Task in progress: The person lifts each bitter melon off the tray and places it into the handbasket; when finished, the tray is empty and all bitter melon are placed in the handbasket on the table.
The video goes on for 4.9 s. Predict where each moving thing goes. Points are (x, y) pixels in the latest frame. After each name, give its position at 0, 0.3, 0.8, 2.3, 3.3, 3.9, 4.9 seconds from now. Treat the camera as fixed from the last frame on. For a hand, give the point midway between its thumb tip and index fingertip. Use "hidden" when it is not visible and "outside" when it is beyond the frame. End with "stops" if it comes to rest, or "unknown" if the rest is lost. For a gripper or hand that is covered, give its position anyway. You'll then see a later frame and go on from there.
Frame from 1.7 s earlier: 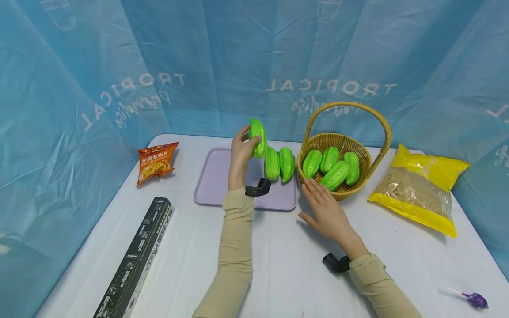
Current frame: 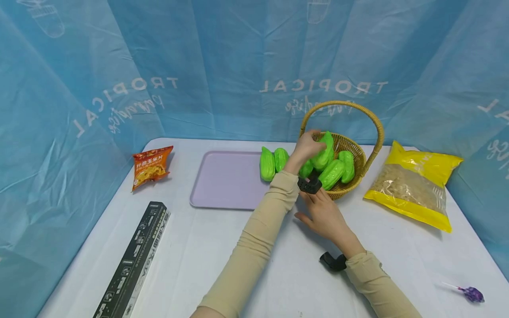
green bitter melon: (324, 152) (317, 162) stops
green bitter melon: (267, 164) (267, 164) (267, 164) (267, 164) (268, 165) (268, 164) (260, 150)
left hand: (317, 138) (317, 136) (305, 123) (254, 144) (259, 154) (261, 157) (251, 143)

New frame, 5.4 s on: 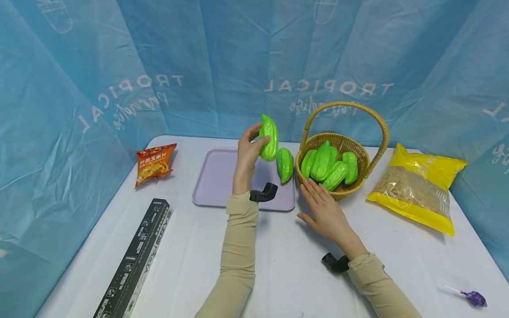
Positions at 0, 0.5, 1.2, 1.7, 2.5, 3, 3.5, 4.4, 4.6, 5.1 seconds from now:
green bitter melon: (269, 138) (307, 149) (339, 140) (345, 151) (354, 155) stops
left hand: (260, 130) (300, 139) (330, 130) (331, 137) (329, 136) (317, 125) (294, 117) (278, 144) (278, 147) (279, 156)

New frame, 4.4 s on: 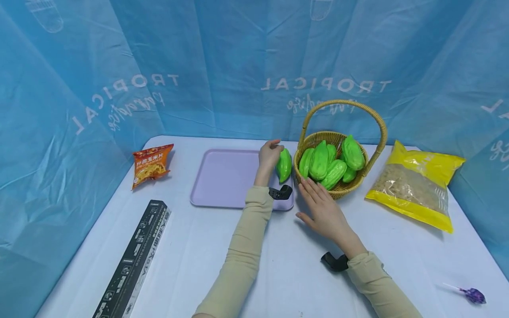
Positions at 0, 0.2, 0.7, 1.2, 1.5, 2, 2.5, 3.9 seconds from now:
green bitter melon: (284, 164) (284, 164) (281, 165) (281, 163) (279, 152) (283, 142) (305, 148) (337, 151)
left hand: (275, 143) (276, 146) (277, 155) (275, 154) (273, 144) (276, 132) (296, 134) (327, 134)

